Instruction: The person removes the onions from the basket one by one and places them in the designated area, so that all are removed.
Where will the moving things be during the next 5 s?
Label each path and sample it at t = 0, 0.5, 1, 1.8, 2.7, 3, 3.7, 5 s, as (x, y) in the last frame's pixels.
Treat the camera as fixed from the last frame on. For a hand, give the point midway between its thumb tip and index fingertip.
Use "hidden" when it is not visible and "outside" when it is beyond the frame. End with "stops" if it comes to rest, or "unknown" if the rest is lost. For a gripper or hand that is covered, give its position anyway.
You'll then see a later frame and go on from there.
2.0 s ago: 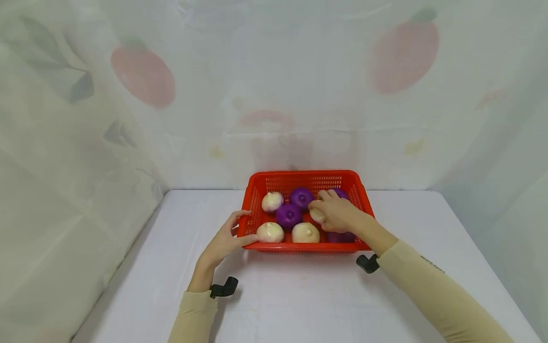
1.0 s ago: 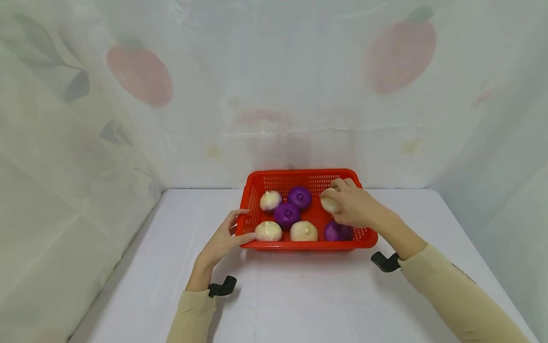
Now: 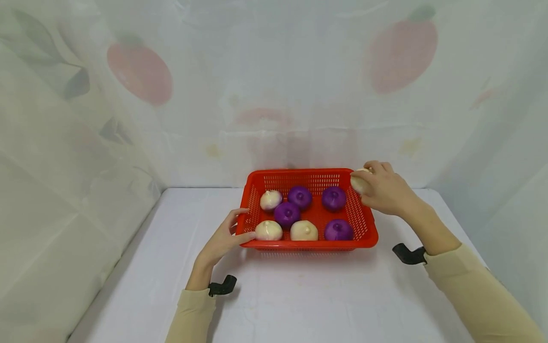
white onion: (363, 182) (375, 180) (376, 190) (376, 202) stops
right hand: (355, 185) (365, 182) (367, 191) (361, 200) (371, 189) (371, 186) (359, 186) (329, 213)

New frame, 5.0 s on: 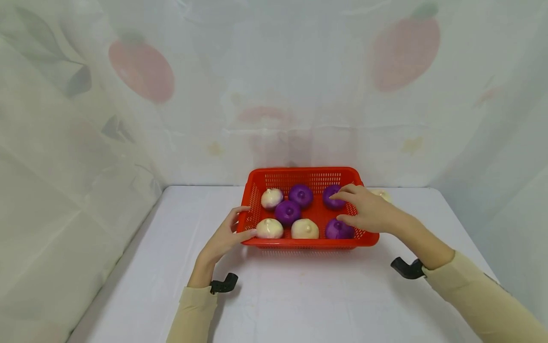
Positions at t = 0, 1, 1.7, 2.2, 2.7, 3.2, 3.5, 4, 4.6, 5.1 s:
purple onion: (339, 231) (339, 231) (336, 224) (336, 219) (337, 213) (342, 206) (349, 201) (365, 190) (380, 182) (392, 179)
right hand: (330, 211) (326, 229) (322, 227) (322, 223) (324, 217) (332, 209) (340, 203) (356, 193) (369, 184) (381, 180)

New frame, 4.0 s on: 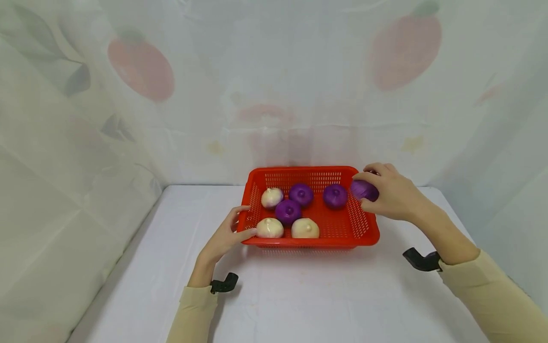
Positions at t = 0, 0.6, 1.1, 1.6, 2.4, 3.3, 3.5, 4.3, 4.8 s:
purple onion: (366, 190) (381, 182) (393, 178) (401, 185) (404, 198) stops
right hand: (356, 192) (369, 183) (382, 179) (391, 184) (394, 198) (394, 188) (390, 184) (374, 177) (355, 179)

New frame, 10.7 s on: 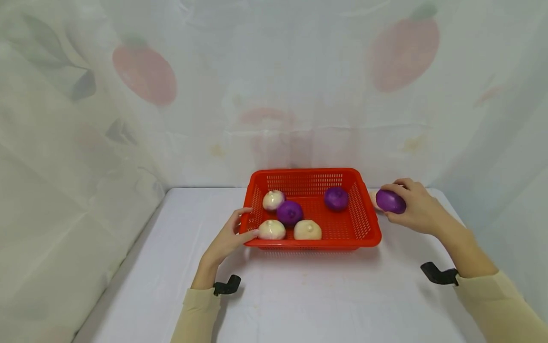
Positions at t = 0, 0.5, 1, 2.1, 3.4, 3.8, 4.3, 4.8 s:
purple onion: (391, 201) (389, 215) (389, 223) stops
right hand: (380, 204) (378, 216) (376, 223) (379, 207) (329, 203) (316, 208) (304, 217) (298, 223)

